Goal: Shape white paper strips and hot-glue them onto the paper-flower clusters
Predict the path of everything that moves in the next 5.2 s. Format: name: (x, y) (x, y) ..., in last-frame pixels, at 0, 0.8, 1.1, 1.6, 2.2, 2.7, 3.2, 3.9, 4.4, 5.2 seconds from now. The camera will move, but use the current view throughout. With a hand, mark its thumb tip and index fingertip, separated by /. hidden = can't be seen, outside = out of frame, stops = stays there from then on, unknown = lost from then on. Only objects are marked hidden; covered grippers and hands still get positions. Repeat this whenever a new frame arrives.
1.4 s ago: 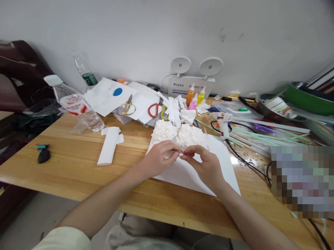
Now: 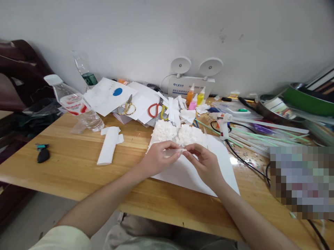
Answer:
left hand: (180, 153)/(181, 153) (179, 152)/(181, 153) (178, 151)/(182, 153) (179, 152)/(183, 154) (179, 154)/(182, 145) (178, 152)/(181, 154) (179, 152)/(185, 154) (182, 152)/(186, 149) (180, 151)/(182, 146) (179, 149)/(181, 150)

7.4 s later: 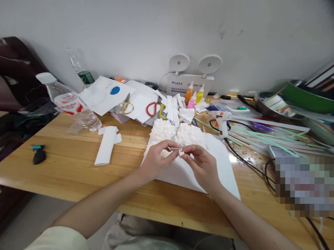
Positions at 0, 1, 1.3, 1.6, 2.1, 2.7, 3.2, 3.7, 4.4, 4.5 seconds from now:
left hand: (180, 151)/(181, 150) (180, 152)/(183, 147) (178, 149)/(180, 145) (179, 149)/(180, 146) (180, 150)/(182, 149) (181, 152)/(183, 148) (181, 153)/(184, 149) (182, 153)/(183, 149) (183, 157)/(183, 149) (185, 161)/(184, 151)

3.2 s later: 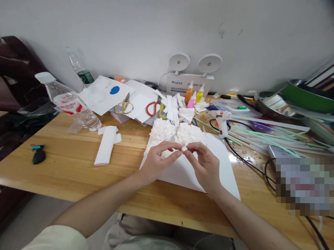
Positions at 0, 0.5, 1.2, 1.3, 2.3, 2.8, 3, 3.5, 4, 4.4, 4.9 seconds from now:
small white paper strip: (184, 149) (184, 150) (184, 151) (184, 152) (183, 160) (184, 158) (185, 160) (185, 160) (184, 153) stops
left hand: (181, 153)/(183, 148) (182, 153)/(183, 149) (183, 157)/(183, 149) (185, 160)/(184, 151) (185, 168)/(187, 158) (184, 166)/(188, 154) (184, 170)/(191, 157) (184, 168)/(191, 157) (186, 165)/(182, 149) (183, 157)/(180, 152) (183, 158)/(181, 152)
right hand: (187, 152)/(187, 149) (186, 153)/(184, 149) (186, 153)/(185, 151) (186, 152)/(185, 153) (185, 160)/(183, 162) (185, 157)/(183, 157) (187, 161)/(184, 159) (187, 161)/(184, 159) (187, 154)/(186, 153) (188, 155)/(188, 149) (188, 155)/(186, 150)

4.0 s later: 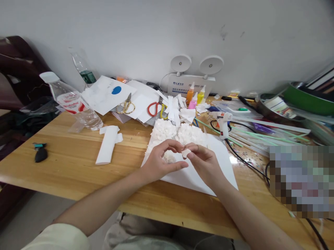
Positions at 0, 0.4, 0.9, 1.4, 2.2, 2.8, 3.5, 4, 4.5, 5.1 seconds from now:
small white paper strip: (186, 153) (185, 151) (184, 152) (182, 153) (180, 151) (177, 148) (172, 139) stops
white hot glue gun: (223, 123) (223, 123) (223, 123) (223, 123) (223, 123) (230, 114) (229, 127) (210, 138) (210, 141) (211, 141)
left hand: (187, 165)/(184, 149) (184, 157)/(181, 152) (185, 158)/(182, 153) (185, 161)/(185, 149) (179, 151)/(177, 153) (177, 150)/(176, 150) (172, 140)/(170, 140) (173, 142)/(171, 141) stops
right hand: (188, 154)/(187, 153) (189, 155)/(189, 150) (189, 155)/(187, 150) (187, 156)/(185, 153) (219, 129)/(222, 130) (219, 121)/(225, 125) (216, 146)/(215, 150) (204, 154)/(208, 160) (203, 159)/(207, 164) (204, 159)/(207, 163)

